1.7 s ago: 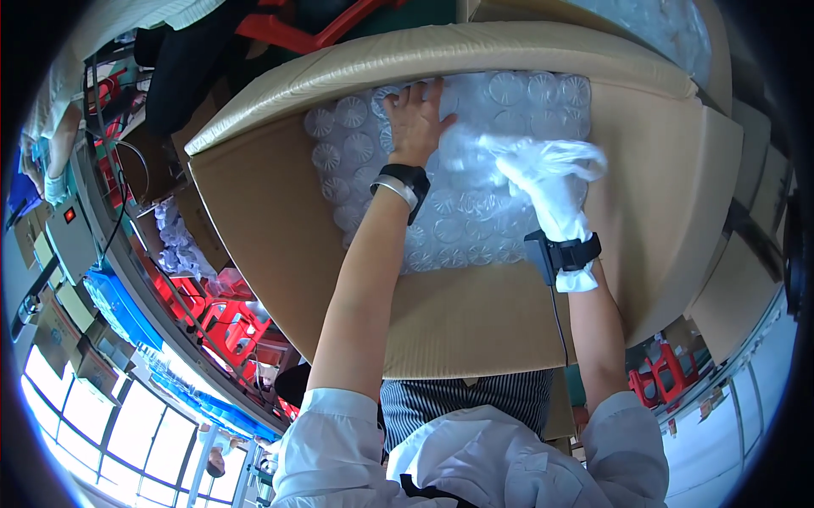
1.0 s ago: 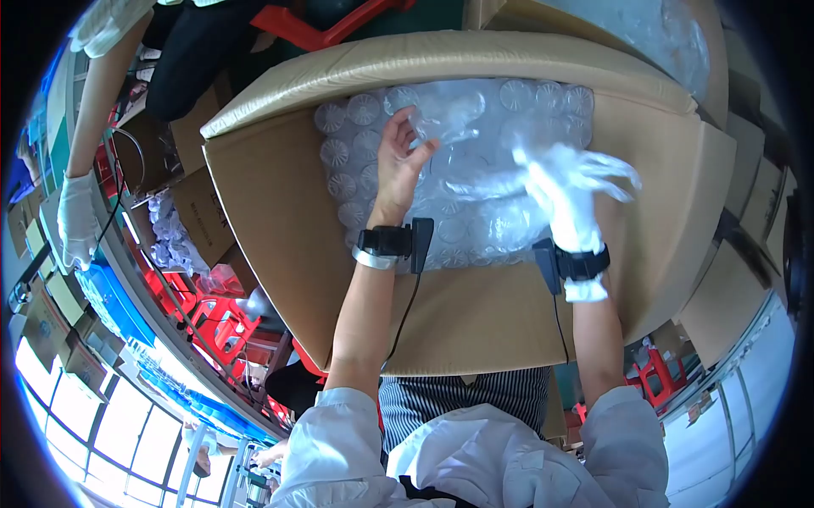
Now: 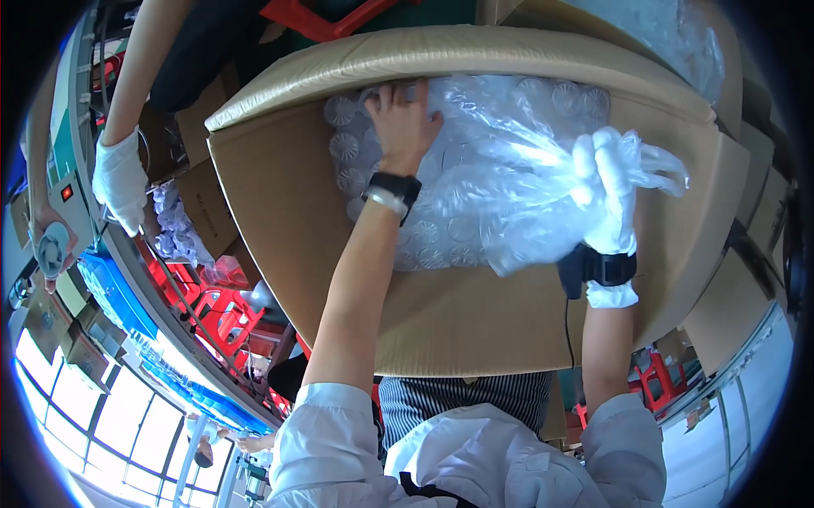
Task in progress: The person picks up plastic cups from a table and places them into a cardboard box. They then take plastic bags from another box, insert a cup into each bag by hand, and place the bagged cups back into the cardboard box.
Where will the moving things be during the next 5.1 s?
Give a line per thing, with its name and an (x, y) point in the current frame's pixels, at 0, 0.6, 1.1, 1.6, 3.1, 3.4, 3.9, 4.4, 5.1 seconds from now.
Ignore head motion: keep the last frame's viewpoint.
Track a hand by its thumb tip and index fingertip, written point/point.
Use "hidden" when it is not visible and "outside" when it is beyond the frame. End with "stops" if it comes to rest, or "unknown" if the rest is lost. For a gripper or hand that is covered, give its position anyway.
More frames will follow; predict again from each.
bunch of clear plastic bags: (547, 184) (515, 169) (516, 157) (514, 138) (528, 149) (560, 203) (514, 195) (506, 157) (530, 177)
clear plastic cup: (401, 99) (437, 134) hidden hidden hidden hidden hidden hidden hidden
clear plastic cup: hidden hidden hidden hidden (403, 132) (404, 135) (424, 144) hidden hidden
left hand: (436, 113)/(421, 80) (427, 143)/(434, 135) (425, 112)/(425, 104) (397, 108)/(388, 86) (438, 146)/(424, 119) (441, 147)/(419, 120) (399, 158)/(412, 155) (396, 148)/(397, 141) (440, 182)/(432, 159)
right hand: (580, 144)/(571, 136) (477, 163)/(466, 145) (522, 174)/(497, 152) (508, 124)/(506, 116) (575, 132)/(558, 124) (596, 193)/(587, 172) (465, 195)/(463, 166) (474, 154)/(466, 156) (589, 148)/(590, 132)

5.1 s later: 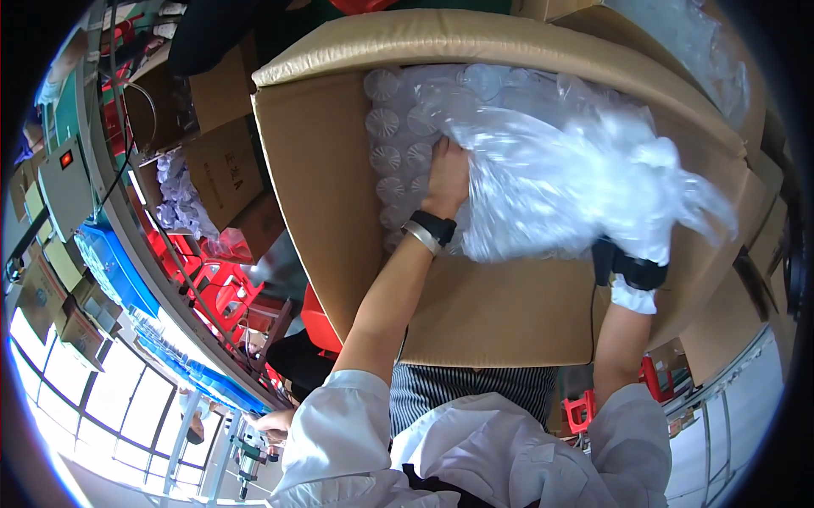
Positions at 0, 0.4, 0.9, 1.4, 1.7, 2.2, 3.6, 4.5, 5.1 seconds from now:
bunch of clear plastic bags: (579, 178) (568, 173) (504, 171) (560, 181) (560, 185) (533, 149) (504, 138) (478, 122) (493, 140)
clear plastic cup: hidden hidden (404, 114) (438, 126) (431, 138) (471, 142) hidden hidden hidden
clear plastic cup: hidden hidden hidden hidden hidden (390, 85) (408, 119) hidden hidden
left hand: (477, 168)/(470, 144) (482, 172)/(465, 114) (446, 137)/(436, 96) (443, 141)/(422, 108) (425, 151)/(418, 126) (417, 122)/(394, 103) (432, 147)/(404, 118) (346, 95)/(339, 60) (521, 184)/(498, 77)
right hand: (637, 160)/(639, 145) (538, 183)/(527, 155) (508, 141)/(499, 127) (616, 139)/(614, 123) (571, 175)/(562, 152) (502, 158)/(494, 146) (491, 150)/(467, 127) (467, 111)/(461, 96) (460, 139)/(451, 110)

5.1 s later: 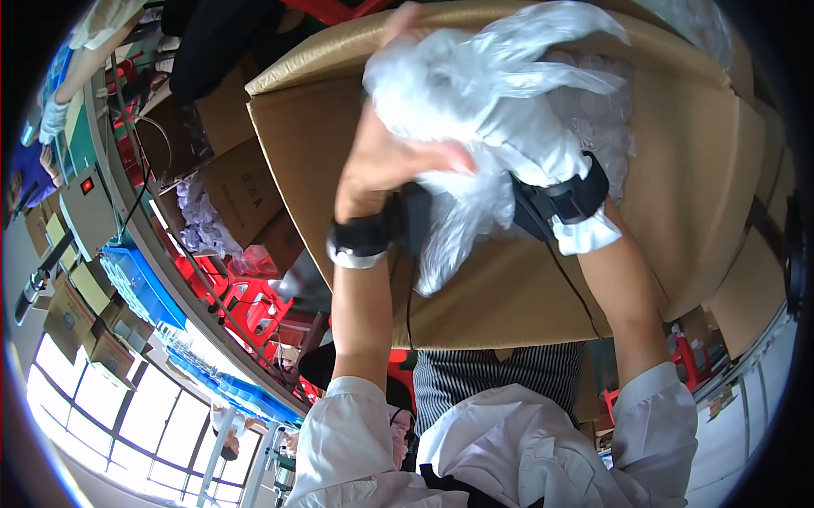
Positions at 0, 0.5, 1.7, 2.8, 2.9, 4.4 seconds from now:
bunch of clear plastic bags: (458, 114) (466, 202) (564, 125) (512, 188) (514, 187) (420, 204)
left hand: (483, 145)/(443, 53) (476, 210)/(483, 190) (434, 154)/(410, 132) (421, 177)/(405, 151) (420, 174)/(404, 147) (367, 192)/(397, 173)
right hand: (433, 123)/(420, 98) (509, 238)/(501, 148) (541, 134)/(539, 86) (492, 166)/(485, 157) (494, 169)/(486, 160) (411, 229)/(393, 197)

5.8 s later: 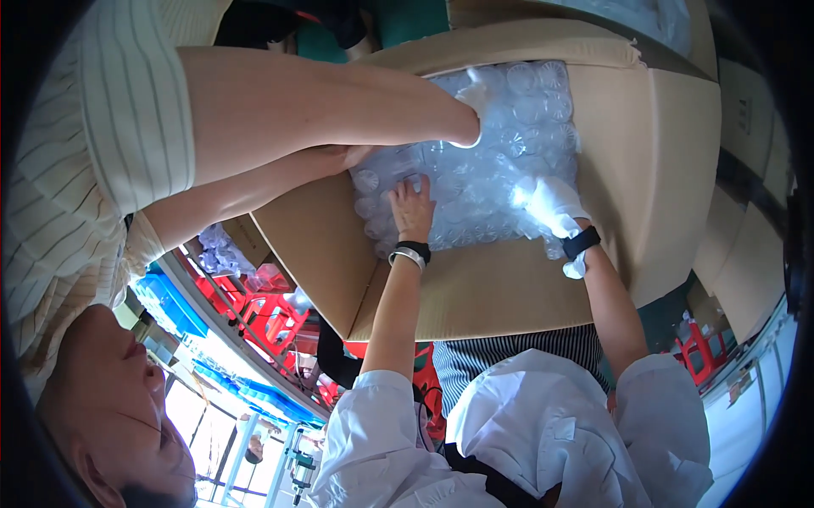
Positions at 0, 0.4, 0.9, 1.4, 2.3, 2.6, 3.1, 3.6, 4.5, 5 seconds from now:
bunch of clear plastic bags: (534, 201) (539, 207) (435, 227) (427, 230) (467, 153) (417, 192) (389, 162) (409, 157) (398, 203) (337, 167)
clear plastic cup: (410, 184) (393, 209) (407, 222) hidden hidden hidden hidden hidden hidden hidden
left hand: (425, 198)/(420, 180) (380, 217)/(389, 204) (413, 232)/(411, 215) (384, 219)/(409, 204) (383, 190)/(352, 166) (391, 208)/(368, 173) (382, 202)/(362, 180) (416, 194)/(408, 180) (376, 204)/(374, 191) (395, 204)/(382, 188)
right hand: (521, 196)/(531, 190) (524, 195)/(525, 191) (434, 228)/(418, 203) (404, 238)/(407, 223) (472, 175)/(461, 157) (412, 198)/(400, 180) (372, 157)/(370, 159) (387, 150)/(376, 137) (390, 204)/(382, 190) (368, 178)/(328, 158)

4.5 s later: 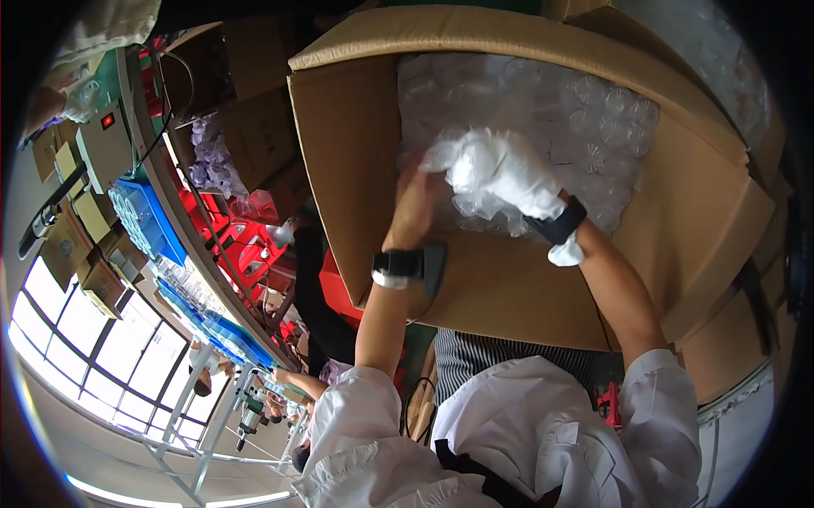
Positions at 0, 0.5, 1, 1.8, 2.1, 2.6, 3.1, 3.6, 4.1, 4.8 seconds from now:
bunch of clear plastic bags: (477, 175) (451, 114) (491, 122) (457, 186) (442, 163) (437, 132) (527, 117) (485, 196) (437, 183) (432, 184)
clear plastic cup: hidden hidden (423, 166) (425, 147) hidden hidden hidden hidden hidden hidden
left hand: (432, 163)/(430, 147) (436, 165)/(427, 144) (404, 165)/(418, 156) (401, 157)/(423, 139) (389, 155)/(408, 144) (449, 190)/(447, 172) (440, 191)/(434, 175) (430, 192)/(444, 178) (394, 174)/(407, 164) (410, 162)/(400, 141)
right hand: (468, 173)/(462, 154) (486, 142)/(441, 98) (466, 101)/(454, 74) (438, 188)/(432, 173) (437, 165)/(419, 135) (418, 131)/(397, 85) (521, 123)/(521, 97) (473, 202)/(463, 173) (425, 199)/(421, 178) (433, 179)/(422, 159)

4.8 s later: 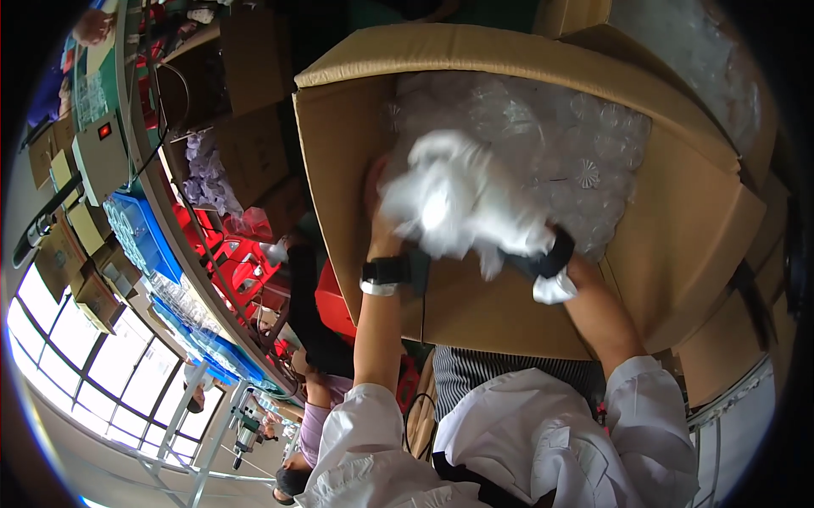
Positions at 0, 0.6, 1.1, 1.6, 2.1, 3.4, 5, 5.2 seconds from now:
bunch of clear plastic bags: (439, 203) (505, 172) (467, 213) (506, 219) (539, 221) (705, 342) (776, 198) hidden
left hand: (412, 180)/(402, 159) (496, 168)/(496, 153) (443, 186)/(437, 174) (491, 188)/(481, 171) (521, 214)/(513, 188) (602, 319)/(656, 309) (653, 307)/(647, 263) (631, 314)/(626, 285)
right hand: (440, 198)/(429, 178) (496, 169)/(493, 155) (572, 153)/(572, 131) (509, 165)/(509, 162) (531, 195)/(517, 186) (691, 355)/(710, 319) (777, 163)/(772, 178) unknown

